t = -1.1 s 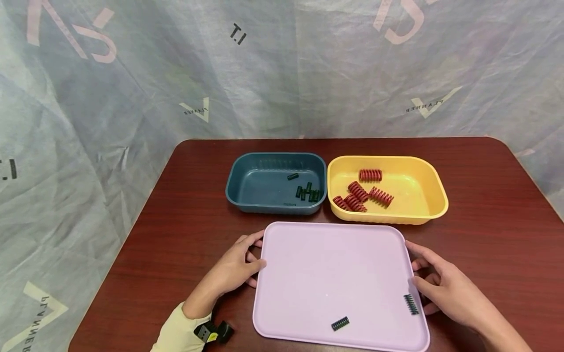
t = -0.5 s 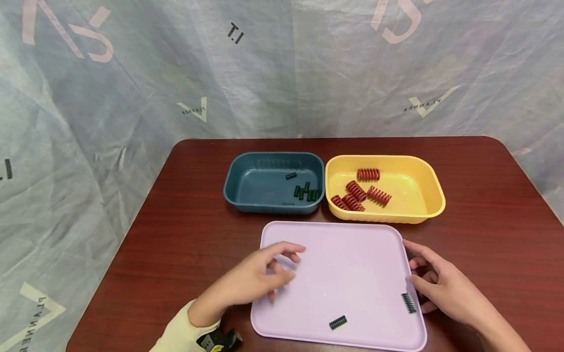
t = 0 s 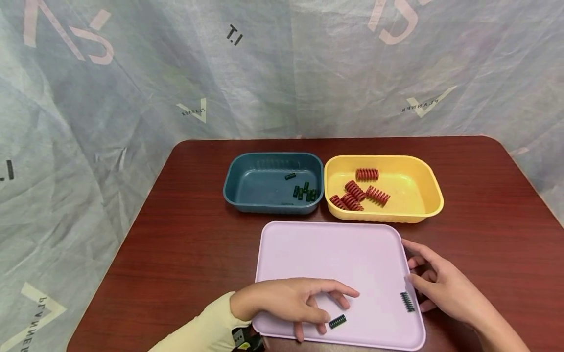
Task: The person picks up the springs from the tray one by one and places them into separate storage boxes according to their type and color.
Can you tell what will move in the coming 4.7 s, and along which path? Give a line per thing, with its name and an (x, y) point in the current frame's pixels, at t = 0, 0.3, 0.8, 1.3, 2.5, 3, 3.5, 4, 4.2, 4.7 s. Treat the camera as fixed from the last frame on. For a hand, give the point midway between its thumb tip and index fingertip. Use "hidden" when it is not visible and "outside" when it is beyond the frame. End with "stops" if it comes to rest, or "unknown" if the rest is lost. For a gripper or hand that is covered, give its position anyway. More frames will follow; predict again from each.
small dark green spring: (337, 322) (337, 322) (331, 312) (316, 291) (283, 205) (280, 177) (288, 169) (291, 180) (290, 181) (293, 191)
left hand: (345, 309) (349, 315) (342, 314) (327, 289) (289, 207) (285, 179) (292, 171) (293, 177) stops

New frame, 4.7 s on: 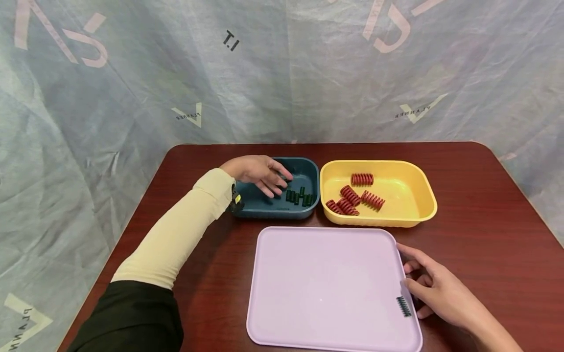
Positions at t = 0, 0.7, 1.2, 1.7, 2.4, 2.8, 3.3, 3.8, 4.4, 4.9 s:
small dark green spring: (404, 306) (404, 306) (404, 306) (404, 306) (404, 306) (399, 303) (384, 290) (370, 277) (349, 234) (315, 195)
left hand: (287, 181) (299, 187) (351, 254) (387, 295) (411, 311) (405, 313) (392, 307) (376, 276) (353, 233) (317, 191)

